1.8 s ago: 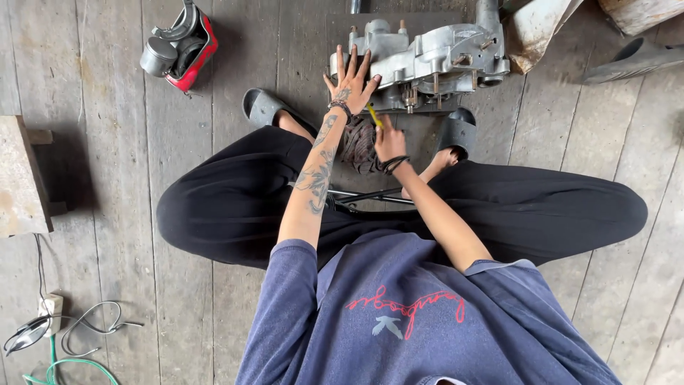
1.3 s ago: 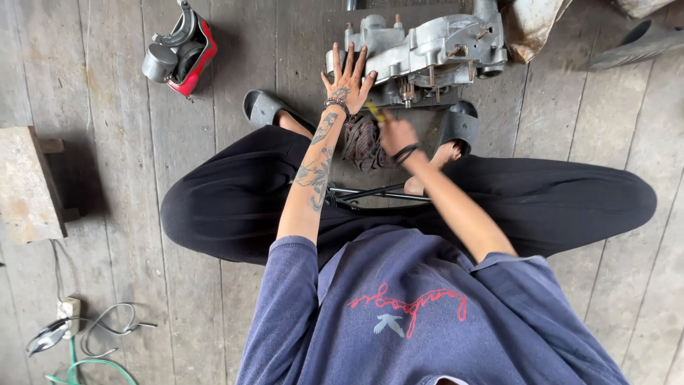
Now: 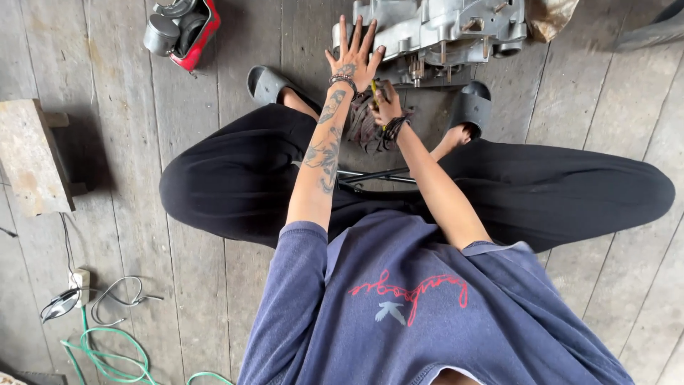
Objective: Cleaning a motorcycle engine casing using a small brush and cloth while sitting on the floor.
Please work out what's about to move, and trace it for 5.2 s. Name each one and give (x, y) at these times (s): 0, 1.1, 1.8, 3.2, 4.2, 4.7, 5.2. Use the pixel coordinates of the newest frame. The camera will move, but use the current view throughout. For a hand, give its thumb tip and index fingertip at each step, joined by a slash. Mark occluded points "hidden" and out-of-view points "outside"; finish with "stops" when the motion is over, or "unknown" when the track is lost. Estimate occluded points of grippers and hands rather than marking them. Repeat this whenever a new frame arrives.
small yellow-handled brush: (376, 98) (386, 110) (394, 113) (414, 112) (403, 114) (393, 107) (376, 108)
left hand: (384, 51)/(373, 22) (378, 73)/(370, 45) (377, 65)/(367, 38) stops
right hand: (376, 91)/(374, 86) (389, 110)/(388, 104) (401, 122)/(402, 113) (412, 122)/(409, 124) (407, 115)/(400, 128) (402, 112)/(407, 112) (386, 108)/(379, 117)

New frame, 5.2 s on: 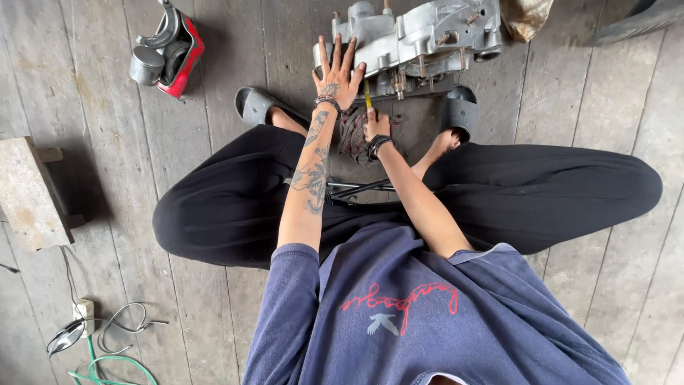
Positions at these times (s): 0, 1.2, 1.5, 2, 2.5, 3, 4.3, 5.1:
small yellow-handled brush: (369, 105) (388, 99) (388, 93) hidden hidden hidden hidden (368, 99)
left hand: (365, 65)/(353, 37) (370, 69)/(358, 41) (369, 68)/(357, 40) (368, 69)/(355, 42) (367, 70)/(355, 42) (367, 73)/(355, 46) stops
right hand: (379, 104)/(373, 113) (390, 93)/(385, 109) (389, 86)/(384, 104) (382, 84)/(374, 93) (371, 90)/(367, 107) (365, 88)/(367, 96) (371, 87)/(376, 83) (367, 88)/(377, 82)

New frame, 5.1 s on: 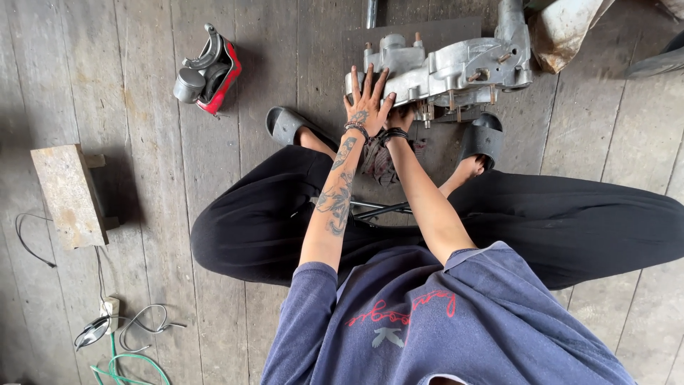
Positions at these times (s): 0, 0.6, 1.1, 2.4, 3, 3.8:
small yellow-handled brush: (393, 114) (403, 121) (399, 120) hidden (393, 116) (415, 149)
right hand: (393, 104)/(403, 98) (402, 126)/(405, 130) (398, 116)/(400, 112) (385, 103)/(384, 103) (398, 103)/(395, 115) (420, 149)/(411, 158)

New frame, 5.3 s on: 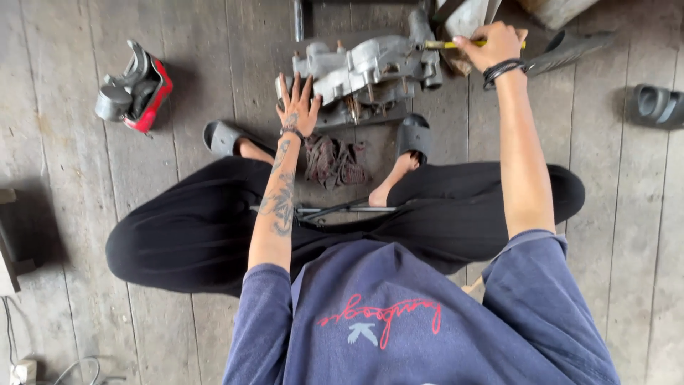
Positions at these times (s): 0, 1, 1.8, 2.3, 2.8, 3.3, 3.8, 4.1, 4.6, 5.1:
small yellow-handled brush: (462, 44) (458, 8) (351, 89) (290, 91) (259, 101) (261, 86) (261, 95) (285, 84) (279, 92) (290, 123)
left hand: (320, 97)/(310, 77) (348, 65)/(341, 60) (348, 85)/(334, 71) (286, 104)/(290, 83) (275, 92)/(277, 89) (283, 87)/(283, 82) (277, 86)/(280, 85) (292, 75)/(293, 74) (292, 82)/(293, 80) (297, 112)/(295, 105)
right hand: (453, 39)/(473, 38) (430, 14)/(456, 8) (373, 104)/(357, 76) (394, 74)/(397, 50) (368, 55)/(369, 36) (378, 51)/(374, 34) (380, 48)/(375, 31) (379, 47)/(375, 31) (384, 45)/(379, 28) (384, 44)/(380, 27)

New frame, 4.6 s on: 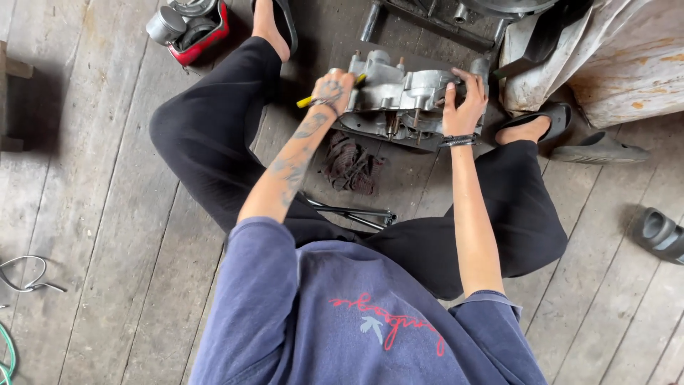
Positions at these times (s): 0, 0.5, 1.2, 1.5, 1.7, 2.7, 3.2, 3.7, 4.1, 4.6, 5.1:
small yellow-handled brush: (331, 91) (330, 123) (335, 104) (335, 102) (329, 111) (322, 128) (349, 108) (331, 119) (328, 117) stops
left hand: (347, 87)/(348, 86) (340, 115)/(342, 108) (343, 99)/(346, 93) (346, 95)/(347, 90) (340, 106)/(342, 101) (333, 117)/(334, 113) (363, 100)/(363, 96) (347, 106)/(347, 103) (344, 107)/(343, 103) stops
right hand: (450, 89)/(451, 73) (450, 88)/(452, 73) (451, 88)/(453, 74) (451, 90)/(452, 75) (450, 88)/(452, 75) (450, 85)/(452, 70) (451, 79)/(454, 65) (444, 71)/(447, 58) (438, 75)/(440, 61) (431, 78)/(434, 64) (426, 81)/(431, 66)

